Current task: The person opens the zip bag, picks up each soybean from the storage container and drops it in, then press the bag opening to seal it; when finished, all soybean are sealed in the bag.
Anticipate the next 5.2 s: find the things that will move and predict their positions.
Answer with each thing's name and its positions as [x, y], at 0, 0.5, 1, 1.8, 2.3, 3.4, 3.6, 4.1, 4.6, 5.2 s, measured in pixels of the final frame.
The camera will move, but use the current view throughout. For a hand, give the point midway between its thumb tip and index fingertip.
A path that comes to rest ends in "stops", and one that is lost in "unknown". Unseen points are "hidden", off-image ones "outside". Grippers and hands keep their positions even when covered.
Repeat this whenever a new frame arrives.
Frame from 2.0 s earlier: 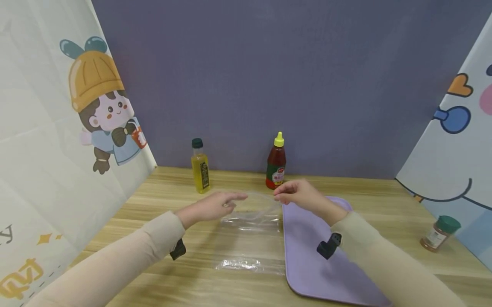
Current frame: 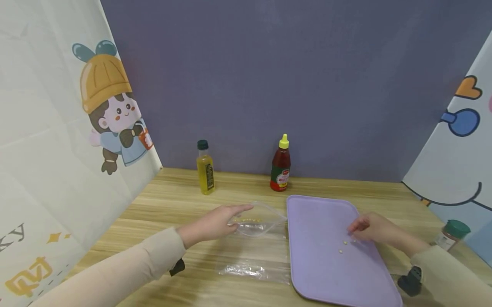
small yellow soybean: [355, 242] [353, 243] [341, 227] [272, 206] hidden hidden hidden hidden hidden hidden
small yellow soybean: [345, 243] [345, 243] [345, 243] [345, 243] [345, 243] [345, 243] [345, 243] [343, 241] [325, 220] [282, 207]
right hand: [355, 236] [358, 244] [344, 230] [275, 208] [282, 206] [352, 240] [350, 245] [349, 243] [328, 223] [285, 208]

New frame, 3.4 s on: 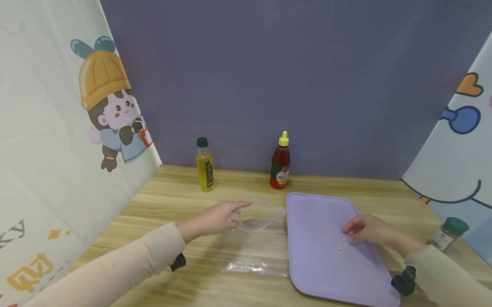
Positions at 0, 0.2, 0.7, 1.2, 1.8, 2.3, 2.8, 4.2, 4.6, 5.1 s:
small yellow soybean: [344, 240] [344, 240] [342, 238] [324, 218] [281, 204] hidden hidden hidden hidden hidden
small yellow soybean: [340, 248] [340, 248] [340, 248] [340, 248] [340, 248] [340, 248] [340, 248] [339, 249] [337, 246] [326, 230]
right hand: [351, 238] [349, 243] [348, 240] [327, 220] [284, 205] [277, 205] [309, 208] [341, 249] [342, 248] [328, 233]

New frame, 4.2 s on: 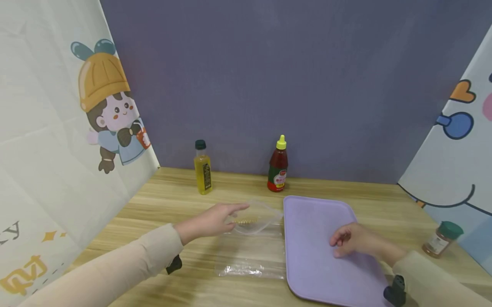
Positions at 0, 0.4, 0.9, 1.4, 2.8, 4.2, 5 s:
small yellow soybean: [335, 252] [334, 249] [322, 233] [291, 209] hidden hidden hidden
left hand: [244, 217] [244, 217] [244, 217] [246, 216] [242, 211] [230, 191] [233, 189]
right hand: [337, 252] [338, 251] [325, 236] [294, 211] [279, 215] [280, 197] [280, 197]

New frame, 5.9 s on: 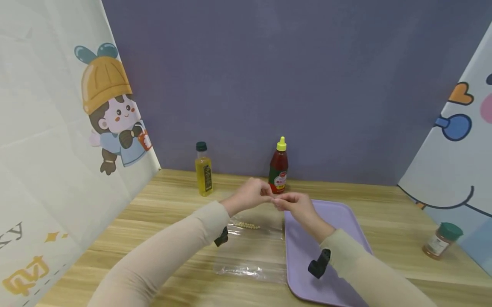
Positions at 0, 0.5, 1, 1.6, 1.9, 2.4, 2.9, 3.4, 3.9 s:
clear plastic zip bag: [251, 239] [251, 239] [251, 238] [252, 237] [252, 237] [252, 236] [252, 236] [249, 233] [242, 232]
left hand: [276, 202] [274, 202] [263, 201] [245, 199] [239, 197] [230, 196] [224, 196] [219, 194] [216, 188]

